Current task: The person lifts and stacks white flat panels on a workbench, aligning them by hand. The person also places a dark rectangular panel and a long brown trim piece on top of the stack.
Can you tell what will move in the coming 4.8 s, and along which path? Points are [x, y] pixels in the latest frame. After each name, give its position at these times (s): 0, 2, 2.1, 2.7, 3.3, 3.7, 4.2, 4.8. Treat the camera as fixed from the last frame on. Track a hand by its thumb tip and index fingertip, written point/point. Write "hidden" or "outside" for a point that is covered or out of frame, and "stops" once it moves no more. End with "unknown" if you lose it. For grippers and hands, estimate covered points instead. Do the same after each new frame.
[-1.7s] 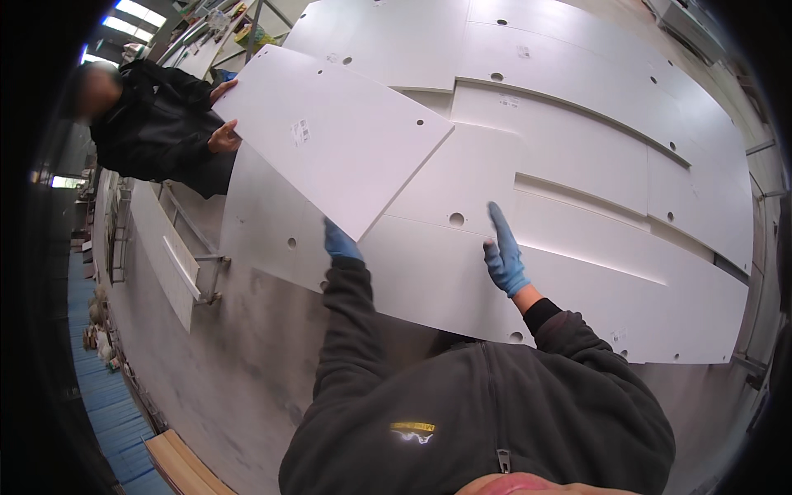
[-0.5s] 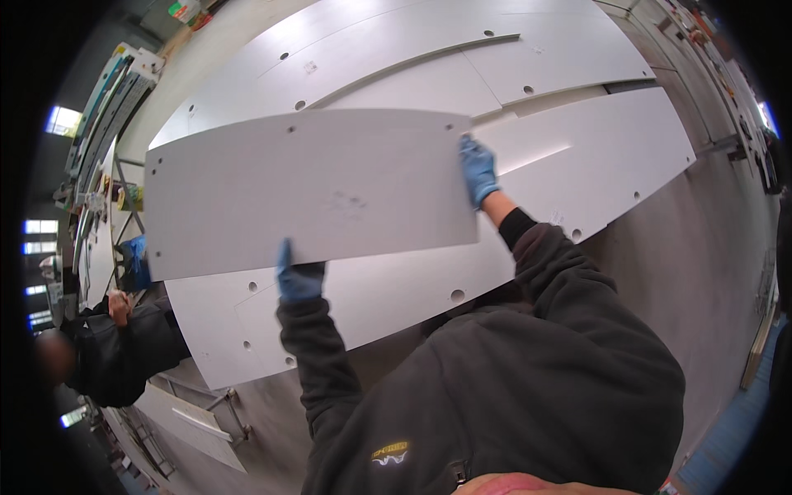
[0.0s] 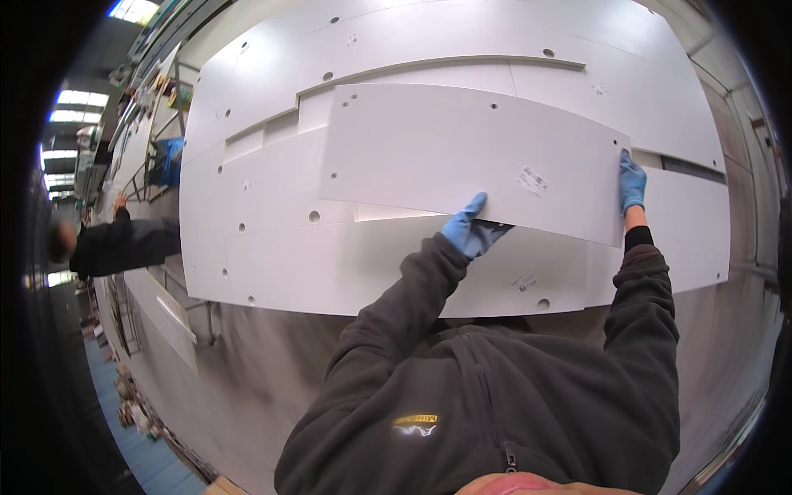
left hand: [482, 195]/[502, 193] [416, 200]/[386, 174] [414, 201]/[384, 175] [410, 200]/[383, 174] [415, 193]/[385, 168] [424, 197]/[394, 171] [457, 243]/[436, 202] [452, 247]/[434, 208]
right hand: [621, 149]/[619, 164] [591, 140]/[602, 145] [591, 139]/[602, 145] [578, 186]/[590, 167] [594, 259]/[616, 254] [557, 300]/[548, 308] [564, 296]/[558, 293] [578, 290]/[572, 300]

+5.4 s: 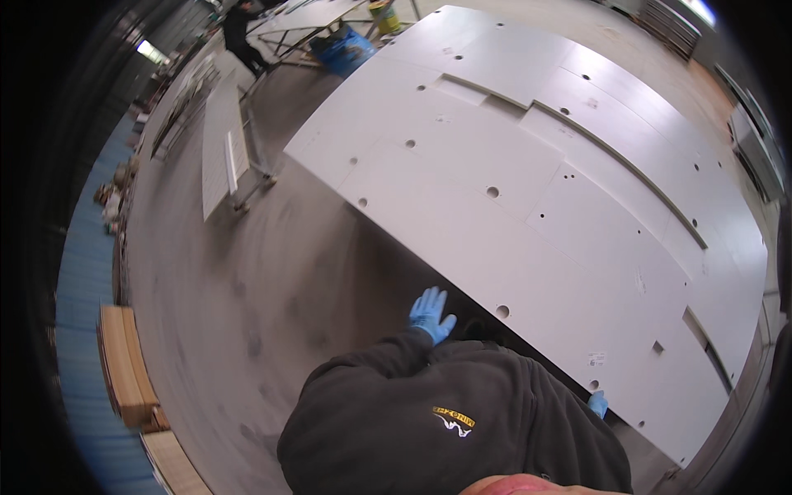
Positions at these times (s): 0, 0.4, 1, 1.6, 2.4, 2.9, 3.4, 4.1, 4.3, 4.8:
long narrow white strip: [230, 161] [230, 161] [230, 161] [230, 161] [230, 161] [227, 161] [218, 143] [274, 75] [287, 97] [300, 107]
left hand: [453, 318]/[442, 291] [421, 357]/[406, 350] [344, 343]/[339, 343] [278, 254]/[274, 257] [245, 202]/[239, 205] [246, 194]/[242, 200] [225, 169]/[226, 172] [222, 156]/[241, 150] [219, 158]/[244, 163] [270, 110]/[276, 136]
right hand: [601, 384]/[595, 398] [554, 348]/[558, 357] [365, 305]/[374, 302] [287, 234]/[296, 237] [258, 204]/[268, 207] [256, 209]/[263, 214] [252, 196]/[259, 200] [261, 136]/[276, 127] [269, 111]/[282, 103] [327, 125]/[330, 121]

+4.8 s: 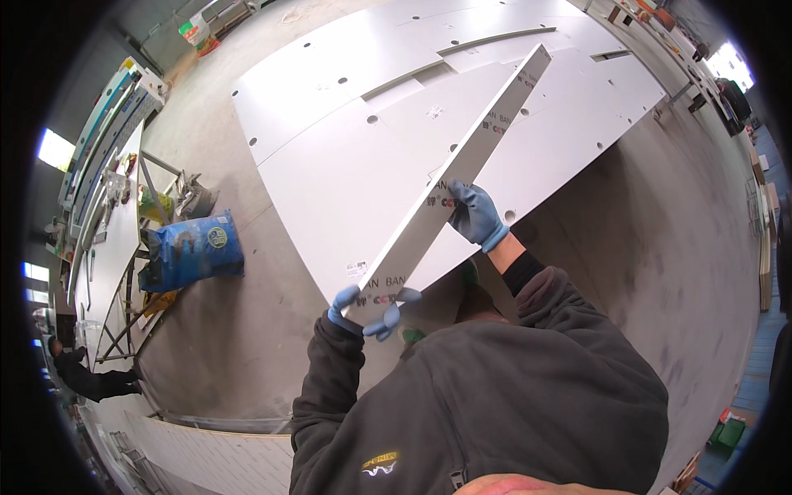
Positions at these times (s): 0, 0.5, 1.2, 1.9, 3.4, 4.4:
long narrow white strip: [458, 171] [458, 70] [446, 61] [447, 64] [447, 69] [451, 70]
left hand: [346, 283]/[409, 285] [403, 215]/[370, 210] stops
right hand: [455, 181]/[440, 182] [454, 74]/[450, 76] [434, 65]/[443, 65] [427, 88]/[429, 73] stops

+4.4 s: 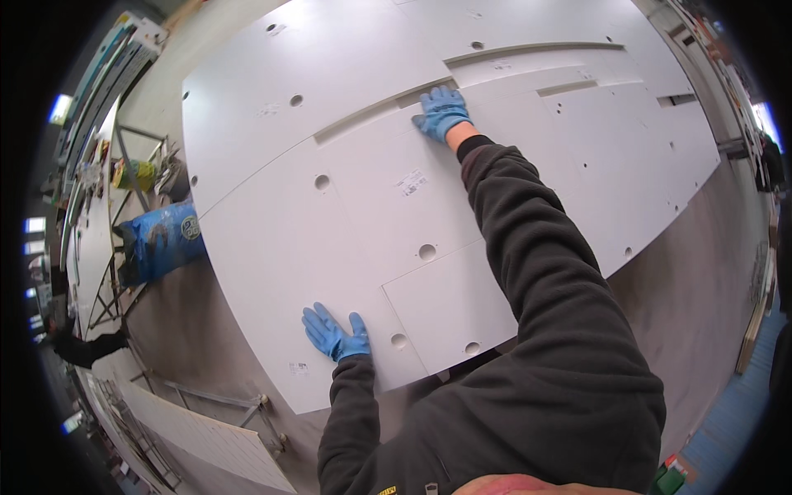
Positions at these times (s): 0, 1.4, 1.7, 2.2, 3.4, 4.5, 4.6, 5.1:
long narrow white strip: [455, 100] [434, 106] [434, 106] [434, 106] hidden hidden hidden hidden
left hand: [356, 314]/[315, 304] [282, 434]/[267, 431] [244, 408]/[232, 400] [221, 394]/[227, 398] [77, 296]/[80, 296] [88, 269]/[87, 270] stops
right hand: [415, 116]/[428, 98] [279, 388]/[264, 371] [241, 361]/[230, 342] [178, 334]/[170, 318] [103, 267]/[100, 258] [89, 244]/[86, 237] [87, 235]/[84, 227] [88, 227]/[88, 219]

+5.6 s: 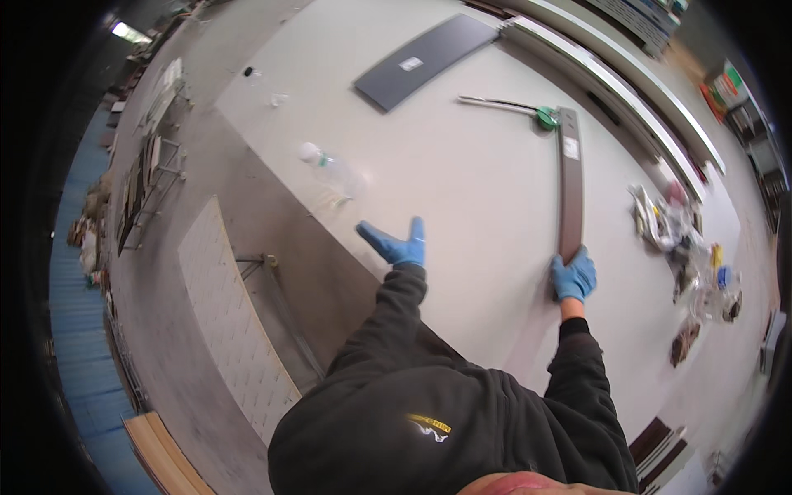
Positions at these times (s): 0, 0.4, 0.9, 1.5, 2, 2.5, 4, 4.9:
long brown trim piece: [570, 192] [579, 185] [579, 185] [578, 189] [565, 186] [565, 186] outside outside
dark gray rectangular panel: [423, 59] [423, 59] [423, 59] [423, 59] [426, 62] [435, 78] outside outside
clear plastic bottle with white cap: [334, 171] [342, 172] [312, 142] [295, 106] [295, 106] [295, 106] hidden hidden
left hand: [424, 222]/[368, 220] [342, 170]/[336, 164] [329, 139]/[314, 134] [326, 110]/[299, 113] [380, 88]/[362, 80] [390, 97]/[393, 110] outside outside
right hand: [560, 260]/[583, 253] [565, 255]/[590, 253] [558, 256]/[583, 260] [554, 256]/[581, 260] [414, 128]/[436, 114] [449, 112]/[453, 124] outside outside

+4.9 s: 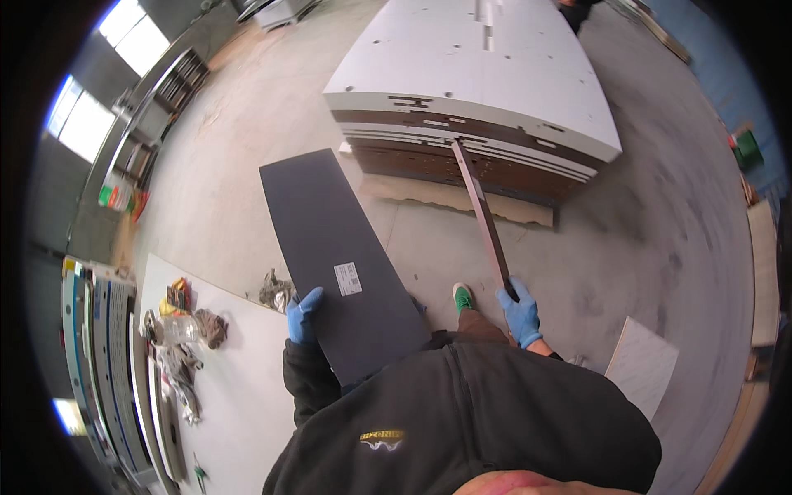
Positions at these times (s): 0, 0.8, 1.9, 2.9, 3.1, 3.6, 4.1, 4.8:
long brown trim piece: [484, 220] [307, 98] [305, 30] outside outside [480, 3] [489, 12] [481, 2]
dark gray rectangular panel: [337, 266] [249, 184] [251, 71] [328, 12] [338, 5] outside stops
left hand: [317, 294]/[323, 280] [234, 198]/[239, 196] [237, 70]/[243, 72] [317, 2]/[321, 5] outside outside outside outside
right hand: [499, 291]/[508, 278] [331, 128]/[342, 125] [303, 50]/[315, 51] [408, 5]/[417, 3] [425, 6]/[435, 5] [478, 13]/[486, 11] [488, 23]/[494, 23] [459, 10]/[466, 9]

